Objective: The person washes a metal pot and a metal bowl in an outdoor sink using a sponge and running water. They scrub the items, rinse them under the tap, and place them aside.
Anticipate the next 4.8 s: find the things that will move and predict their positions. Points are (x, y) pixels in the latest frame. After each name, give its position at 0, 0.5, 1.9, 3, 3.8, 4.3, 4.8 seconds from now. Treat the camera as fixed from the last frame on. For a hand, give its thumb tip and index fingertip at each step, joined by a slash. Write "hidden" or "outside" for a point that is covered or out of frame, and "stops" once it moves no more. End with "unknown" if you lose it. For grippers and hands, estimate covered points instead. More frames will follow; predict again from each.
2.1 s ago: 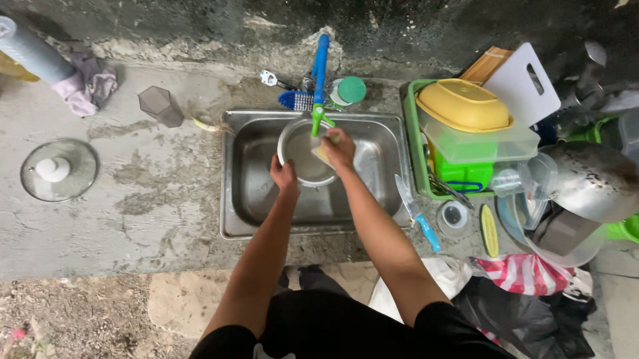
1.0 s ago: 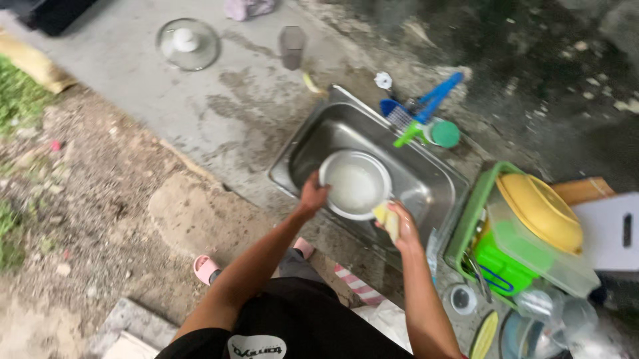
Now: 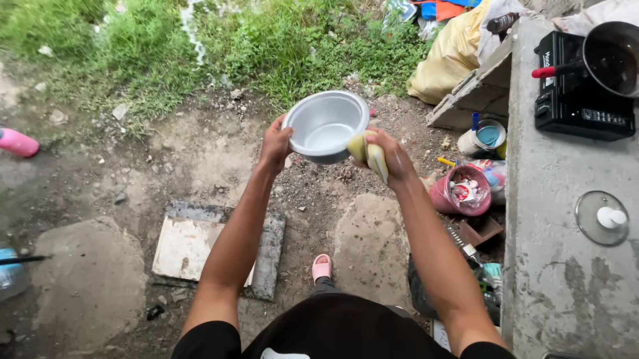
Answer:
round metal pot: (326, 127) (442, 207) outside outside outside outside outside
yellow sponge: (367, 153) (465, 265) outside hidden hidden outside outside
left hand: (292, 131)/(292, 117) (405, 203)/(415, 178) outside outside outside outside outside
right hand: (371, 135)/(361, 130) (479, 256)/(470, 239) outside outside outside outside outside

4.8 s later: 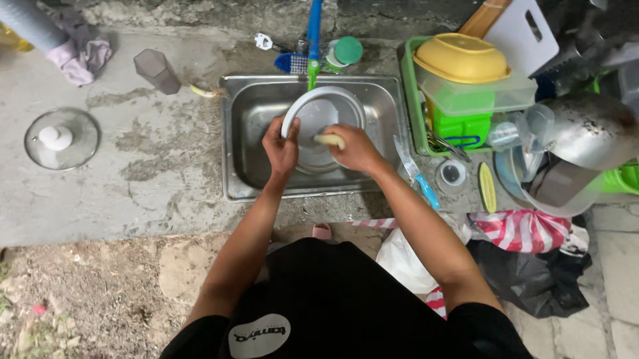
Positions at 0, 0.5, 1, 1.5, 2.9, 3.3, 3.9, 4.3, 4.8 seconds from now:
round metal pot: (324, 128) (336, 137) (329, 129) (352, 140) (354, 150) (345, 148) (327, 141) stops
yellow sponge: (329, 141) (347, 151) (355, 153) (364, 165) (358, 188) (351, 189) (339, 178) (339, 176) (332, 176)
left hand: (296, 120)/(296, 120) (310, 122)/(311, 121) (295, 121)/(297, 121) (323, 127)/(324, 130) (324, 134)/(325, 135) (314, 134)/(314, 135) (294, 131)/(294, 132) (292, 129)/(292, 132) (287, 131)/(288, 131)
right hand: (332, 151)/(326, 136) (351, 177)/(338, 152) (332, 182)/(322, 164) (339, 188)/(327, 170) (335, 166)/(325, 162) (330, 166)/(321, 165) (315, 155)/(299, 132) (314, 152)/(298, 137) (306, 153)/(295, 137)

